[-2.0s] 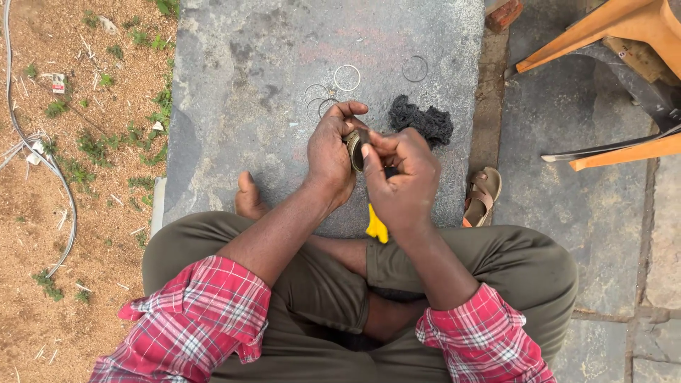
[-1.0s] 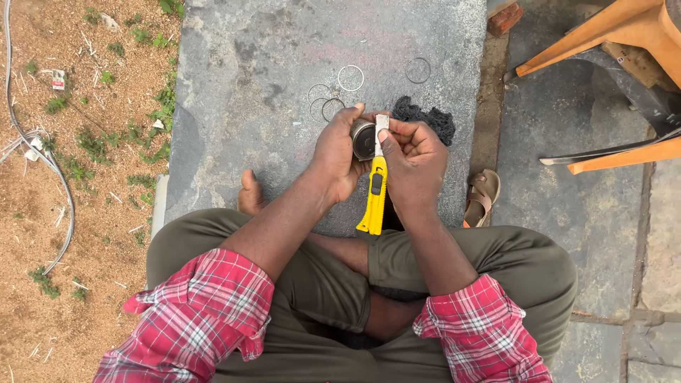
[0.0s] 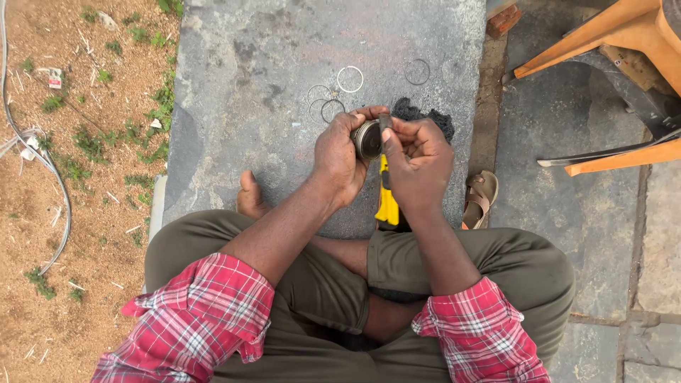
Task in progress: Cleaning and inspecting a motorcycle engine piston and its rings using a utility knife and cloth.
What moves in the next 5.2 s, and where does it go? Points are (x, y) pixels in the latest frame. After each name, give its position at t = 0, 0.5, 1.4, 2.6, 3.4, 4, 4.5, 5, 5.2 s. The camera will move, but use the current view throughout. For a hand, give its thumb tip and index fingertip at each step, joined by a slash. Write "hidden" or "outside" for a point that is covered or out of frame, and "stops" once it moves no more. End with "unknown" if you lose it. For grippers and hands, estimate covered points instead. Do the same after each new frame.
yellow utility knife: (385, 176) (404, 180) (386, 191) (393, 172) (392, 178) (406, 163) stops
left hand: (355, 117)/(381, 113) (352, 108)/(379, 117) (347, 109)/(366, 109) (348, 111)/(367, 110) (348, 112)/(363, 110) (348, 114)/(360, 112) (349, 115)/(365, 115) (351, 117)/(368, 118) (351, 116)/(369, 119)
right hand: (389, 133)/(395, 129) (389, 149)/(388, 133) (373, 151)/(374, 135) (377, 142)/(384, 140) (378, 144)/(383, 139) (379, 147)/(388, 149) (380, 141)/(388, 142) stops

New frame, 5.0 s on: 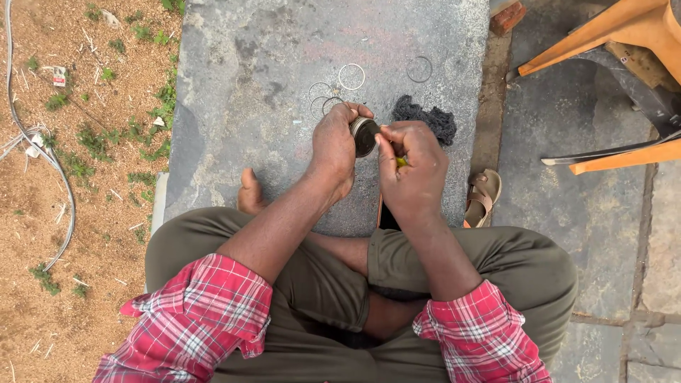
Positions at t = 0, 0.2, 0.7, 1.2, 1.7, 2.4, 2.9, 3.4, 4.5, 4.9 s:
yellow utility knife: (402, 163) (402, 162) (395, 167) (395, 169) (390, 174) (399, 157) (404, 155) (406, 158) (380, 169) (374, 169)
left hand: (348, 115)/(366, 116) (348, 115)/(366, 117) (348, 116)/(366, 118) (346, 112)/(364, 117) (340, 110)/(354, 111) (347, 110)/(362, 112) (349, 107)/(365, 110) (360, 105)/(372, 118) (337, 71)/(369, 108) (345, 79)/(370, 110)
right hand: (376, 141)/(385, 143) (376, 141)/(384, 142) (373, 143)/(380, 142) (377, 140)/(382, 137) (369, 147)/(374, 143) (370, 143)/(373, 137) (376, 140)/(377, 132) (379, 143)/(382, 136) (371, 142)/(376, 134) (367, 141)/(370, 132)

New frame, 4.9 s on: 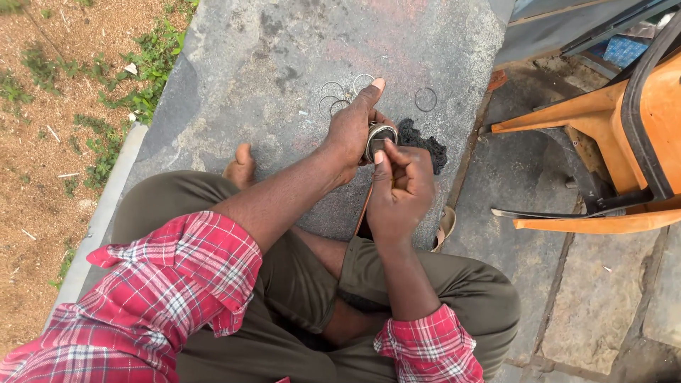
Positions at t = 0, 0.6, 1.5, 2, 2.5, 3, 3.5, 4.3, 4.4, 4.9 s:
metal engine piston: (380, 143) (379, 142) (372, 143) (372, 145) (367, 152) (367, 156) (369, 148) (370, 151) stops
yellow utility knife: (389, 177) (395, 174) (410, 171) (414, 167) (410, 172) (414, 180) (413, 179) (414, 176) (420, 168) (422, 171)
left hand: (377, 86)/(390, 122) (375, 88)/(385, 125) (370, 87)/(380, 127) (377, 90)/(381, 128) (382, 97)/(377, 137) (383, 101)/(379, 140) (382, 96)/(379, 134) (385, 96)/(382, 134) (386, 99)/(383, 137) (386, 102)/(386, 138)

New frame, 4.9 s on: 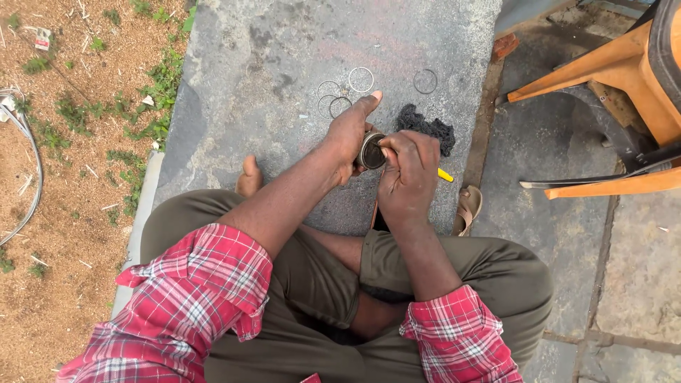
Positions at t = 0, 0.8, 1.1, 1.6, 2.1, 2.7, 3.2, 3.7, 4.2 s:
metal engine piston: (370, 150) (370, 144) (369, 139) (370, 136) (373, 132) (367, 132) (370, 128) (372, 127) (372, 122)
yellow utility knife: (416, 162) (407, 166) (402, 168) (411, 157) (415, 141) (408, 157) (415, 146) (418, 139) (414, 149)
left hand: (373, 96)/(381, 133) (368, 89)/(378, 123) (364, 86)/(375, 124) (364, 84)/(375, 121) (364, 80)/(374, 117) (363, 75)/(375, 115) (363, 73)/(375, 113) stops

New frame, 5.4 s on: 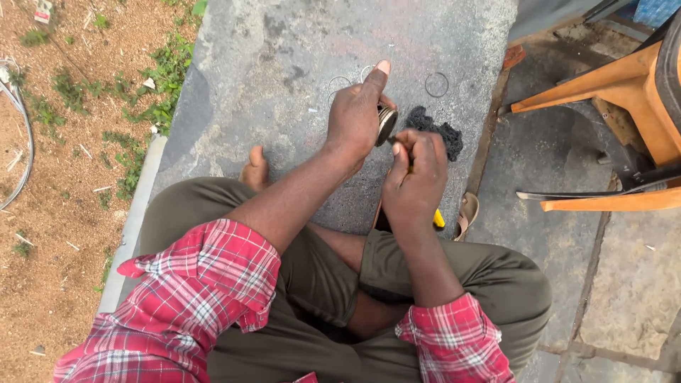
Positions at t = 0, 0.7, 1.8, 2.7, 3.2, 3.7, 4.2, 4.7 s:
yellow utility knife: (416, 182) (415, 188) (415, 164) (409, 167) (397, 168) (395, 170) (398, 175) (394, 176)
left hand: (382, 64)/(391, 107) (384, 66)/(390, 109) (369, 68)/(386, 102) (376, 75)/(393, 107) stops
right hand: (401, 143)/(402, 137) (397, 145)/(401, 139) (400, 143)/(402, 137) (399, 132)/(404, 130) (402, 129)/(407, 131) (396, 132)/(403, 134) (397, 137)/(403, 137) (398, 138)/(403, 138)

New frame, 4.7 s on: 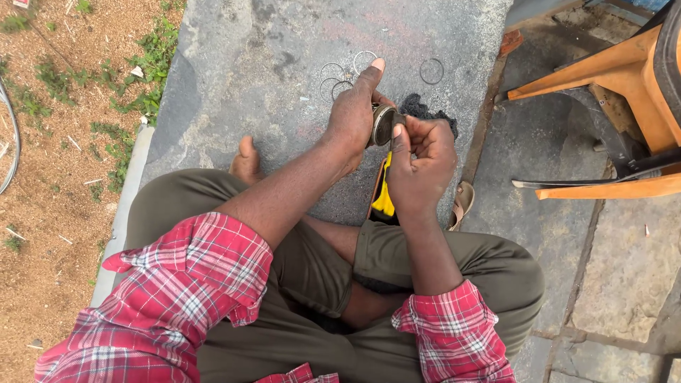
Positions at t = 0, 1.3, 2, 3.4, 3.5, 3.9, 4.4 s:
yellow utility knife: (389, 170) (434, 138) (431, 156) (435, 150) (444, 127) (434, 150) (438, 165)
left hand: (375, 69)/(390, 107) (391, 73)/(390, 111) (395, 76)/(398, 112) (396, 73)/(398, 114) (396, 75)/(399, 115) (394, 76)/(396, 103) (396, 74)/(389, 86)
right hand: (394, 131)/(399, 131) (401, 134)/(401, 130) (403, 136)/(402, 132) (405, 130)/(405, 126) (406, 129)/(406, 125) (409, 130)/(407, 125) (410, 135)/(407, 124)

